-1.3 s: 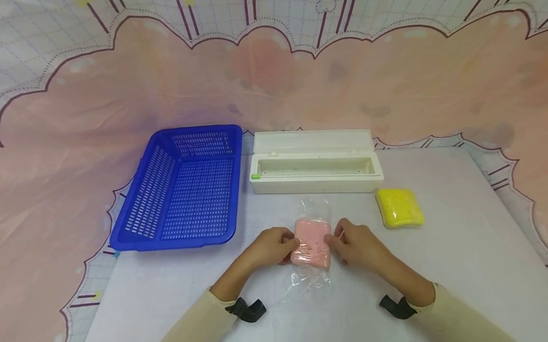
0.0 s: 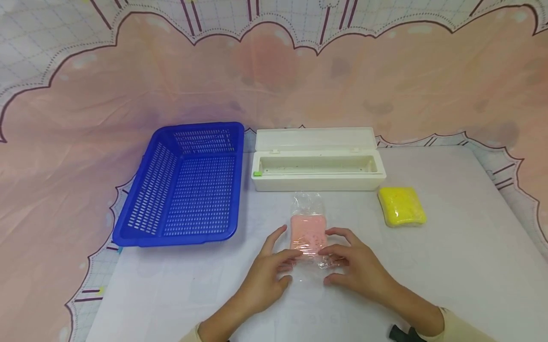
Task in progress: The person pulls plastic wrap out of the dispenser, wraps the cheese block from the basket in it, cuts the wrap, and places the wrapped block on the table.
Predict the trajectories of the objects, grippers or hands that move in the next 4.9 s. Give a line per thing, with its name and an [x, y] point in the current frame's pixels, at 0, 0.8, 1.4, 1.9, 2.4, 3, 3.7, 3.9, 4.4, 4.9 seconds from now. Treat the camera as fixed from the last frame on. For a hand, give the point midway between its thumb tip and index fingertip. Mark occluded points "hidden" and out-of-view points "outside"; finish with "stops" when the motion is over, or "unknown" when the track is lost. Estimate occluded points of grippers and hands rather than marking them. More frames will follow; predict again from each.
left hand: [289, 265] [296, 242] [299, 248] [303, 267] [297, 256] [281, 236] [285, 245] [278, 234] [281, 242] [281, 232]
right hand: [315, 269] [312, 243] [317, 252] [319, 257] [320, 247] [318, 234] [309, 221] [312, 230] [311, 226] [312, 237]

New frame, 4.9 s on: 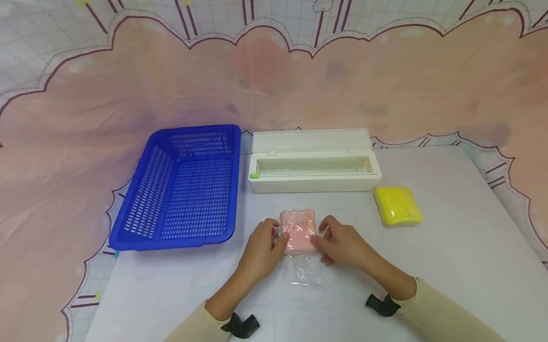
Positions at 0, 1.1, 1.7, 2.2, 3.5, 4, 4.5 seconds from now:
pink block in clear plastic wrap: [298, 232] [297, 231] [297, 232] [298, 232] [307, 249] [345, 213] [355, 209]
left hand: [279, 233] [285, 239] [283, 251] [282, 246] [293, 238] [328, 208] [340, 203]
right hand: [310, 237] [298, 241] [299, 248] [299, 241] [307, 239] [349, 202] [360, 204]

